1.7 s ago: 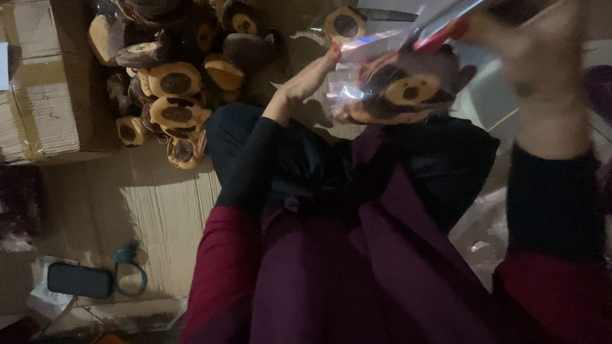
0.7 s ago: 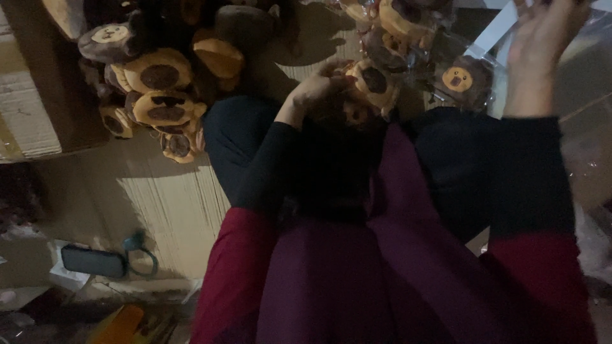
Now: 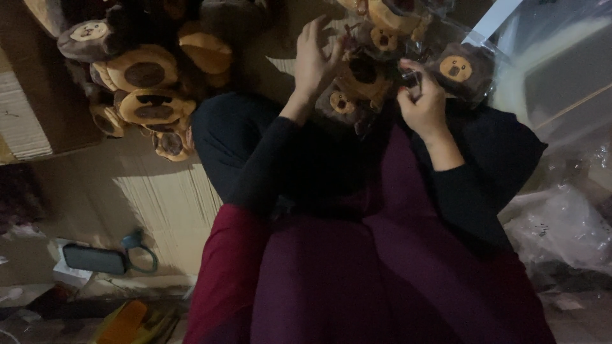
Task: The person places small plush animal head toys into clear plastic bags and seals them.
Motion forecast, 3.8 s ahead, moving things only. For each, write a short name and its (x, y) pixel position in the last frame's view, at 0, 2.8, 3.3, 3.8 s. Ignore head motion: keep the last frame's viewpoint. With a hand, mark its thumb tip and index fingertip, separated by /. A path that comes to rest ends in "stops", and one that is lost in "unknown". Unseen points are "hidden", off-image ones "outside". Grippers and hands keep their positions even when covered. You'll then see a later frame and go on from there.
strip of bagged plush bear toys: (365, 65) (357, 102) stops
small red metal stapler: (411, 80) (398, 64) (397, 58) (408, 62)
left hand: (342, 38)/(330, 17) (316, 67)/(321, 51) unknown
right hand: (404, 87)/(401, 64) (409, 63)/(403, 53) stops

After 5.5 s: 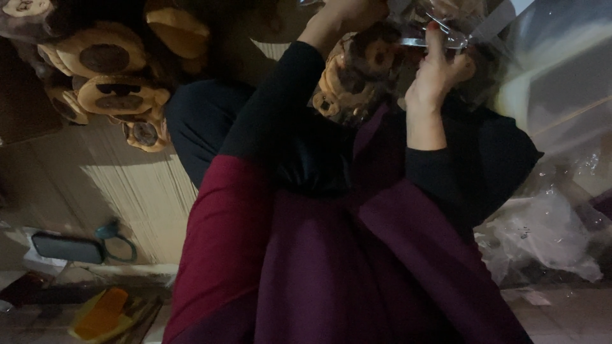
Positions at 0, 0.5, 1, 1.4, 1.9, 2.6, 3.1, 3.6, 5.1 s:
strip of bagged plush bear toys: hidden (368, 62) (368, 62) (375, 50) (376, 42) (374, 17) outside outside hidden
small red metal stapler: (430, 39) (426, 27) (420, 34) (432, 36) (430, 31) (449, 10) (463, 36) (442, 43) (444, 43)
right hand: (432, 31)/(441, 31) (421, 41)/(441, 39) (425, 36)/(439, 12) (422, 36)/(434, 26) (417, 11)/outside (451, 11)/(445, 8) (475, 32)/(472, 22) (449, 39)/(444, 37) (455, 32)/(447, 34)

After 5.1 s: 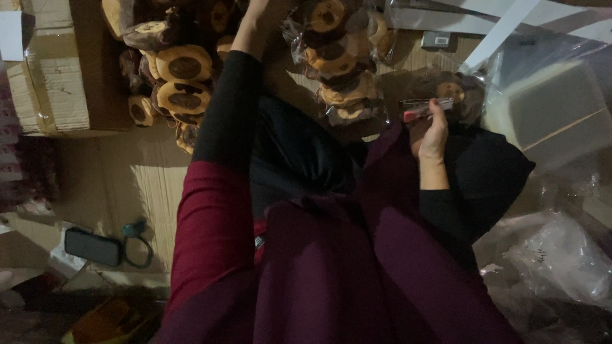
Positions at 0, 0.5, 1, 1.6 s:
small red metal stapler: (426, 108) (423, 107) (454, 104) hidden
right hand: (433, 99)/(428, 102) (406, 110)/(409, 108) (438, 114)/(446, 100) (408, 144)/(397, 114)

